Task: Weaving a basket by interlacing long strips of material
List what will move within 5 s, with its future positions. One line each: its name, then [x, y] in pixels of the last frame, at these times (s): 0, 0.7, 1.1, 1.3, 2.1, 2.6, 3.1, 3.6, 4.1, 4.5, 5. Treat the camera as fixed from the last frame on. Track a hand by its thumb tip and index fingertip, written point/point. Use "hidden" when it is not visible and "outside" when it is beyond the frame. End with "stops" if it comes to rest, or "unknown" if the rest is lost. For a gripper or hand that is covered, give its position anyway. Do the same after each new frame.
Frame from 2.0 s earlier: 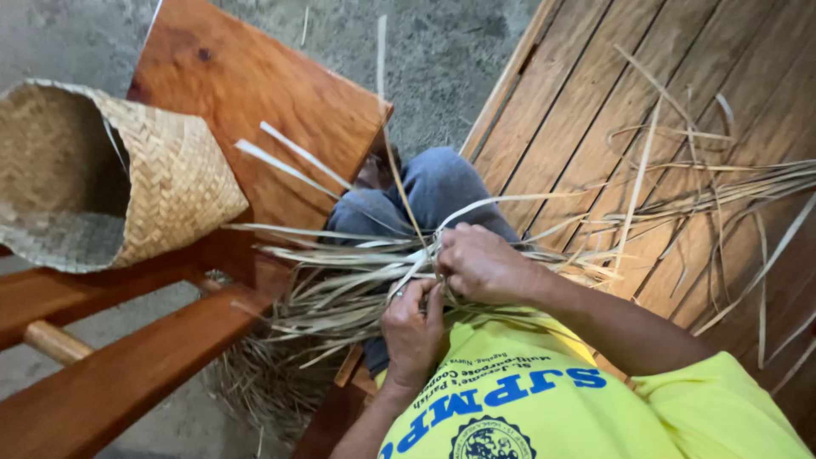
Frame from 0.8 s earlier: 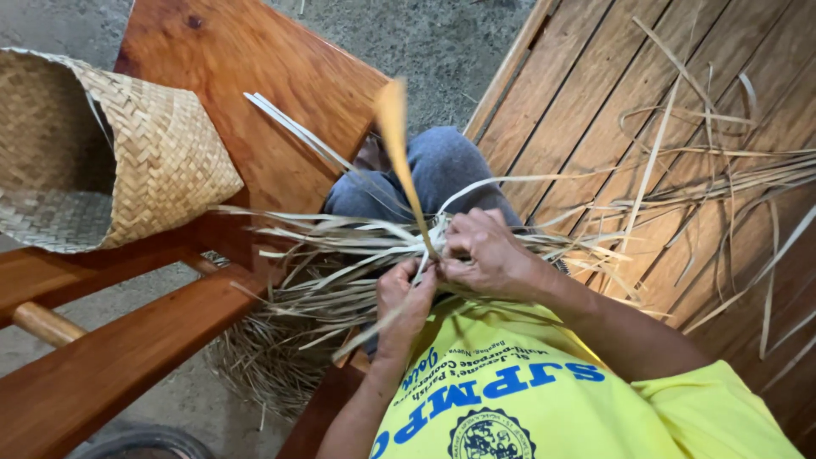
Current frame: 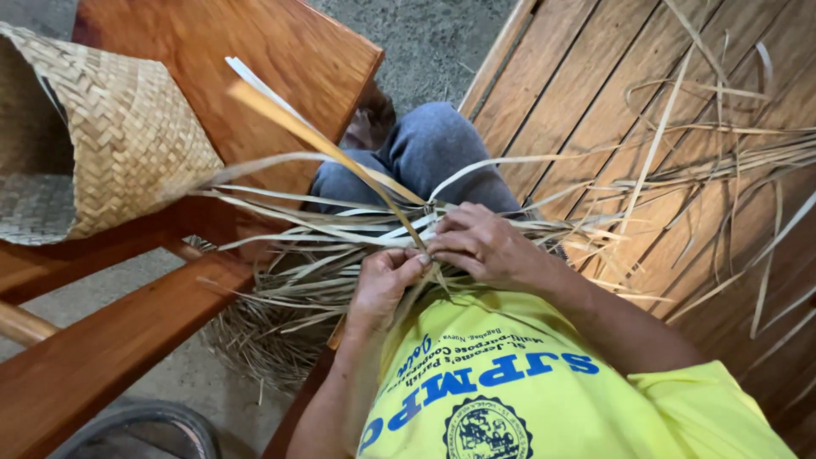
left hand: [429, 255]/[424, 255] [433, 268]/[430, 266] [434, 265]/[435, 262] [429, 271]/[429, 264] [429, 268]/[438, 267] [429, 266]/[430, 261] [427, 268]/[429, 260] [429, 259]/[437, 251] [427, 268]/[427, 264] stops
right hand: [432, 256]/[429, 249] [442, 258]/[437, 249] [446, 264]/[426, 251] [437, 271]/[433, 255] [430, 253]/[427, 254] [432, 253]/[431, 256] [445, 244]/[445, 246] [462, 293]/[438, 270] [430, 253]/[435, 252] [449, 245]/[457, 245] [443, 276]/[443, 270]

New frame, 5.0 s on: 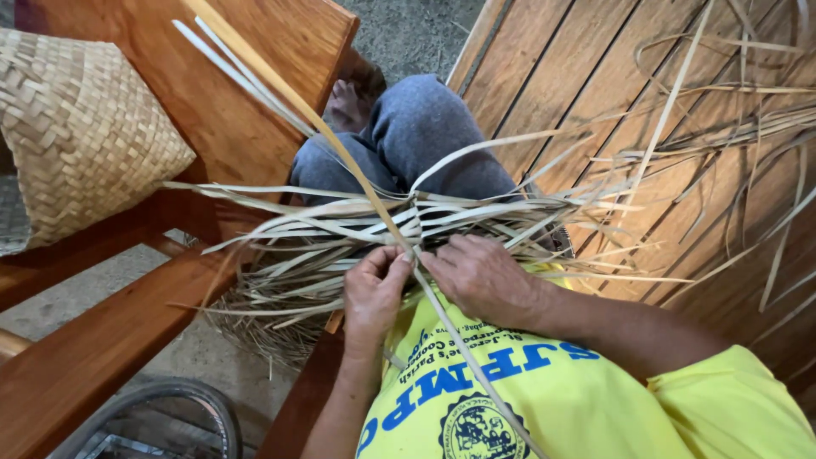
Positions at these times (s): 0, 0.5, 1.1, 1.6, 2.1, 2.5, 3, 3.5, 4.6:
partly woven bundle of pale leaf strips: [412, 228] [403, 229] [393, 236] [399, 236] [392, 242] [398, 236] [400, 239] [403, 239] [392, 244]
left hand: [413, 257]/[416, 256] [409, 258]/[404, 258] [406, 245]/[407, 250] [406, 250]/[406, 246] [339, 418]/[394, 379] [397, 254]/[390, 256] [405, 267]/[400, 256] [401, 258]/[402, 255] [399, 256]/[400, 246]
right hand: [427, 273]/[428, 265] [411, 255]/[405, 243] [401, 310]/[380, 296] [404, 248]/[402, 243] [401, 242]/[400, 234] [400, 252]/[411, 242] [397, 254]/[414, 243] [414, 276]/[394, 267] [395, 256]/[399, 263]

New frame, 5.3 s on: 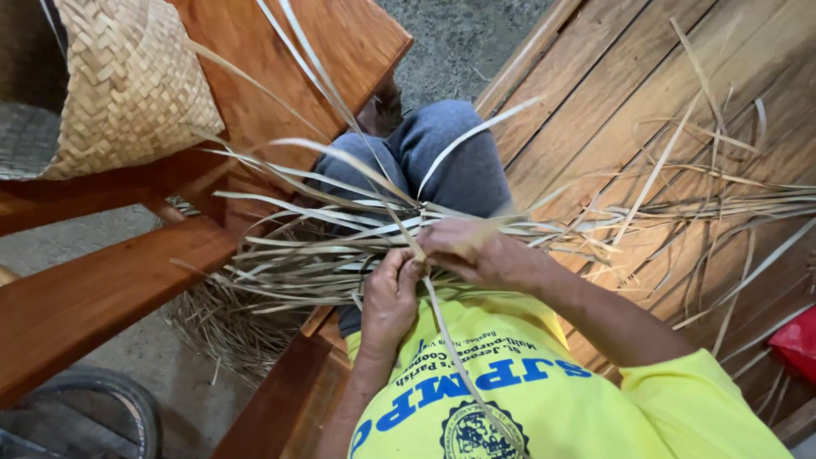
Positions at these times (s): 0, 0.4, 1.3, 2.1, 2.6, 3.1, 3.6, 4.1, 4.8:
left hand: [412, 261]/[422, 258] [411, 257]/[417, 256] [415, 256]/[416, 255] [423, 251]/[416, 245] [417, 247]/[417, 256] [423, 250]/[417, 256] [391, 326]/[397, 280] [412, 255]/[411, 257] [412, 260]/[414, 261]
right hand: [427, 260]/[421, 257] [433, 267]/[416, 255] [423, 240]/[438, 243] [422, 248]/[420, 241] [423, 243]/[417, 245] [418, 247]/[418, 246] [421, 240]/[427, 241] [414, 250]/[420, 248] [415, 266]/[408, 271]

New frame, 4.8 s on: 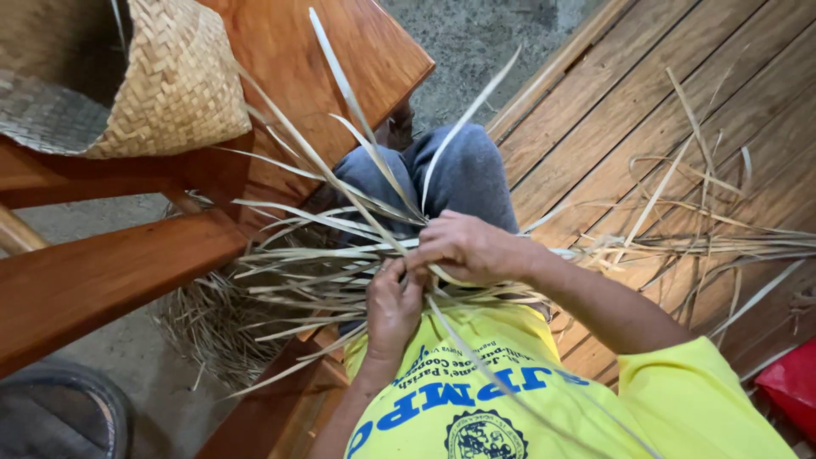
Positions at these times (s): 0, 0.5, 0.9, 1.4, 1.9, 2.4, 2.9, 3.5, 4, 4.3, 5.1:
left hand: [418, 267]/[419, 269] [422, 262]/[418, 267] [421, 268]/[423, 268] [421, 271]/[418, 265] [415, 263]/[424, 259] [412, 263]/[419, 254] [416, 260]/[418, 264] [422, 254]/[422, 263] [429, 257]/[423, 261] [424, 251]/[408, 264] [421, 237]/[418, 231]
right hand: [424, 269]/[416, 274] [413, 270]/[414, 255] [423, 260]/[426, 263] [415, 257]/[417, 259] [444, 285]/[426, 275] [415, 260]/[418, 257] [424, 263]/[442, 254] [430, 274]/[437, 268] [428, 254]/[437, 248] [423, 245]/[423, 247] [422, 238]/[418, 235]

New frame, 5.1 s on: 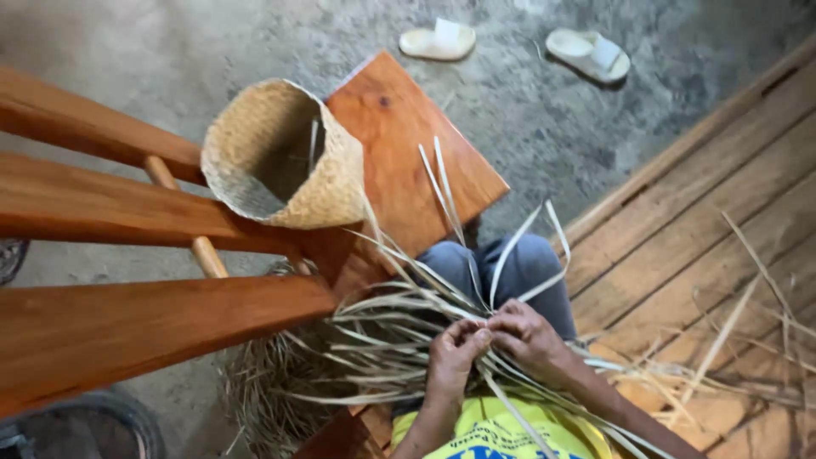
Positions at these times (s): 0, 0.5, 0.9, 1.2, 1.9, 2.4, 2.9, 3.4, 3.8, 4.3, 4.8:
left hand: [488, 333]/[485, 327] [220, 387]/[197, 354] [481, 343]/[464, 356] [483, 345]/[480, 353] [474, 349]/[481, 346] [480, 348]/[485, 344] [479, 357]/[479, 353] [483, 355]/[487, 354] [486, 349]/[470, 330] [467, 315]/[466, 320] [387, 439]/[412, 404]
right hand: [489, 334]/[485, 331] [486, 329]/[481, 325] [489, 346]/[487, 343] [496, 345]/[488, 335] [506, 360]/[489, 353] [503, 370]/[489, 362] [478, 343]/[474, 336] [488, 333]/[491, 331] [484, 341]/[489, 338] [493, 347]/[487, 347] [488, 343]/[491, 346]

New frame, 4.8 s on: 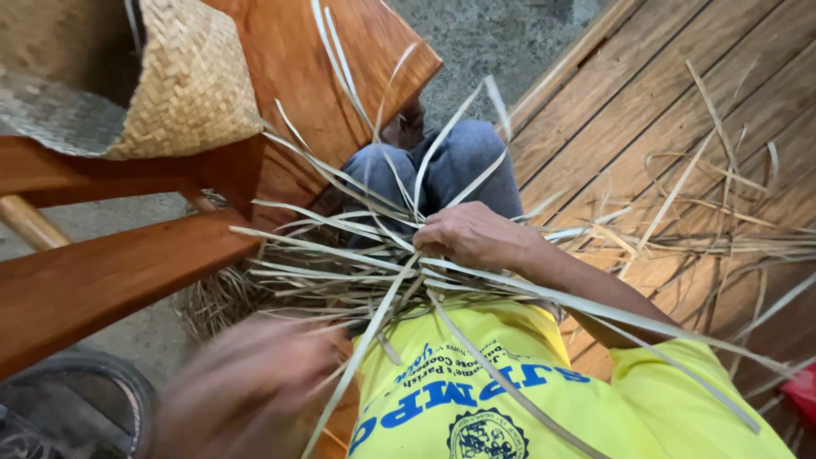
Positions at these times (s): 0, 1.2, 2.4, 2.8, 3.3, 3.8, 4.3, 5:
partly woven bundle of pale leaf strips: [418, 255] [428, 249] [434, 251] [435, 252] [435, 249] [437, 248] [442, 247] [434, 245]
left hand: [295, 404]/[324, 355] [417, 255]/[418, 260] [423, 251]/[424, 243] [428, 250]/[430, 247] [432, 256]/[433, 249] [427, 254]/[428, 259] [437, 241]/[436, 240] [438, 236]/[438, 239]
right hand: [427, 251]/[431, 253] [452, 248]/[433, 224] [462, 267]/[442, 260] [455, 262]/[442, 253] [437, 248]/[428, 243] [437, 219]/[458, 223] [452, 257]/[449, 258] [446, 239]/[437, 231]

